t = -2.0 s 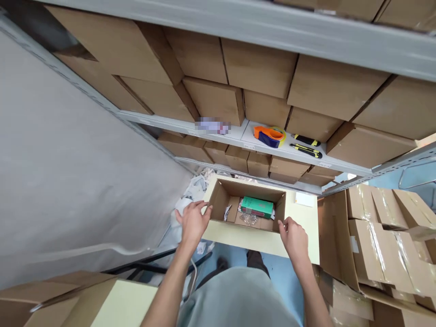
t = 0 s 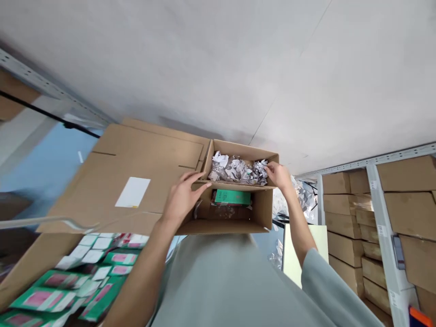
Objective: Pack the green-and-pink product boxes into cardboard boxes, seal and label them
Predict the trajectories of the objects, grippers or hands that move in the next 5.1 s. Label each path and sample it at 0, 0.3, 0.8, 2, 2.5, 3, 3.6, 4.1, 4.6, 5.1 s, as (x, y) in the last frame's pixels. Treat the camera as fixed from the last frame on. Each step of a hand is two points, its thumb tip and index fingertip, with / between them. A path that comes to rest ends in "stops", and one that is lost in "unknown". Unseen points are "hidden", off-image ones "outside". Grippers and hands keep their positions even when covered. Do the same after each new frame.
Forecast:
clear bubble wrap: (235, 173) (235, 173) (229, 172) (216, 226) (219, 212) (221, 206) (214, 209) stops
crumpled white paper ball: hidden hidden hidden (246, 205) (244, 195) (248, 197) (260, 199) (250, 200) stops
right hand: (265, 168)/(265, 168) (239, 168)/(240, 158) (232, 163)/(234, 157) (229, 219)/(231, 204) (230, 203)/(235, 192) (233, 204)/(240, 193) (250, 207)/(251, 196) (257, 184)/(254, 173) (230, 172)/(222, 170) (218, 178)/(214, 173)

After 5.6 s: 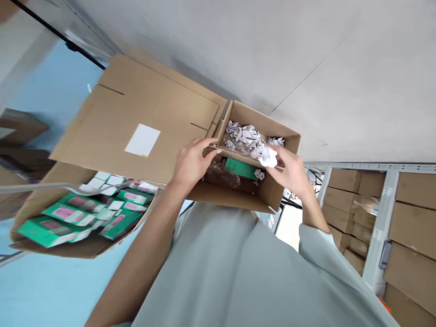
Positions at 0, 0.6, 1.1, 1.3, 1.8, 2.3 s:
long cardboard shipping box: (235, 183) (238, 184) (238, 181) (236, 182) (233, 198) (271, 262)
crumpled white paper ball: (268, 157) (245, 189) stops
left hand: (219, 150)/(219, 141) (220, 150)/(219, 142) (213, 160)/(187, 131) unknown
right hand: (267, 162)/(262, 147) (268, 191)/(272, 181) (274, 200)/(278, 199) (272, 201)/(274, 202) (272, 225)/(266, 227) (281, 317)/(266, 317)

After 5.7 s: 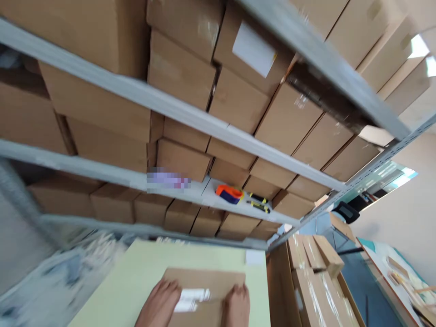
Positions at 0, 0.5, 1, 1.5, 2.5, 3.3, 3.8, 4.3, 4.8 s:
long cardboard shipping box: (203, 297) (207, 303) (209, 303) (191, 305) stops
orange and blue tape dispenser: (230, 193) (230, 193) (230, 193) (228, 193) (223, 262) (218, 299) (220, 312) (224, 317) outside
left hand: (172, 302)/(183, 301) (184, 302)/(184, 311) (197, 280)/(198, 287) (227, 208)/(231, 208) (204, 291)/(204, 290) outside outside outside outside
right hand: (227, 297)/(225, 294) (236, 301)/(231, 305) (235, 283)/(229, 289) (236, 207)/(235, 204) (211, 292)/(211, 279) outside outside outside outside

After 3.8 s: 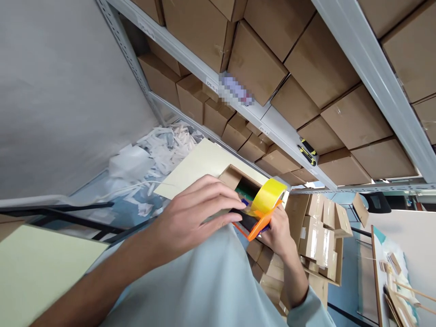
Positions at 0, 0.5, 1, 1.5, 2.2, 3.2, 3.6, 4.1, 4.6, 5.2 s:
long cardboard shipping box: (240, 186) (240, 186) (240, 186) (240, 186) (237, 190) (237, 189) (237, 190) (245, 195) (250, 197) (251, 196)
orange and blue tape dispenser: (263, 209) (265, 212) (247, 227) (269, 201) (254, 196) (241, 187) (241, 189) (244, 191) (287, 211) (295, 217)
left hand: (239, 214)/(244, 211) (232, 222)/(240, 228) (221, 209)/(222, 217) (226, 184)/(223, 190) (223, 177)/(219, 183) (217, 176)/(210, 180) (216, 180)/(211, 176) (223, 182)/(221, 182) (223, 184)/(219, 182) (227, 186)/(226, 182)
right hand: (259, 218)/(253, 221) (262, 221)/(260, 227) (244, 245)/(257, 244) (271, 217)/(278, 219) (256, 205)/(260, 212) (240, 193)/(249, 202) (240, 196)/(247, 203) (241, 201)/(248, 204) (288, 221)/(290, 227) unknown

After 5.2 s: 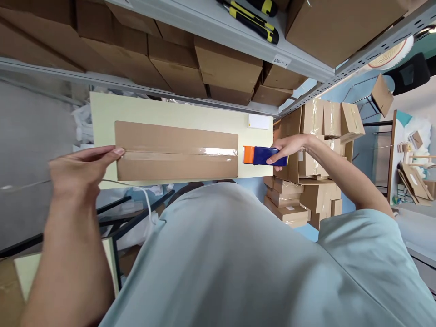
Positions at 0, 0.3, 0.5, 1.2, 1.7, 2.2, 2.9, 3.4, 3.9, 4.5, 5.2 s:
long cardboard shipping box: (177, 152) (179, 151) (180, 151) (181, 154) (145, 154) (132, 158) (132, 158) (132, 158) (132, 158) (172, 152) (186, 155)
orange and blue tape dispenser: (254, 155) (263, 155) (267, 156) (261, 160) (268, 140) outside outside outside stops
left hand: (126, 153)/(118, 148) (133, 153)/(123, 151) (134, 154)/(125, 152) (132, 156)/(123, 151) (161, 144)/(166, 132) (114, 21)/outside outside unknown

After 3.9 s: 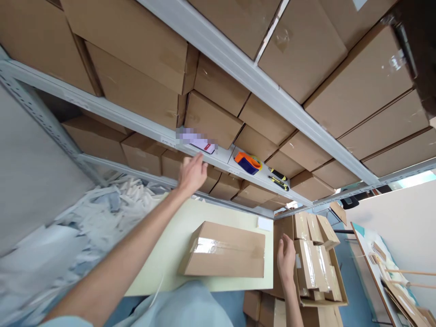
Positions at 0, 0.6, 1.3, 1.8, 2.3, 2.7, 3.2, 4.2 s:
long cardboard shipping box: (225, 252) (234, 249) (230, 252) (231, 251) (242, 240) (234, 239) (230, 243) (227, 241)
left hand: (206, 164)/(204, 154) (242, 241)/(241, 224) (199, 223)/(211, 227) (199, 228)/(211, 238) (208, 225)/(215, 228) (211, 246)/(203, 232) (221, 232)/(209, 218) (221, 231)/(211, 217)
right hand: (283, 240)/(281, 233) (248, 238)/(251, 224) (270, 234)/(263, 230) (272, 243)/(255, 243) (278, 247)/(267, 238) (263, 257)/(260, 246) (257, 237)/(261, 235) (256, 237)/(259, 235)

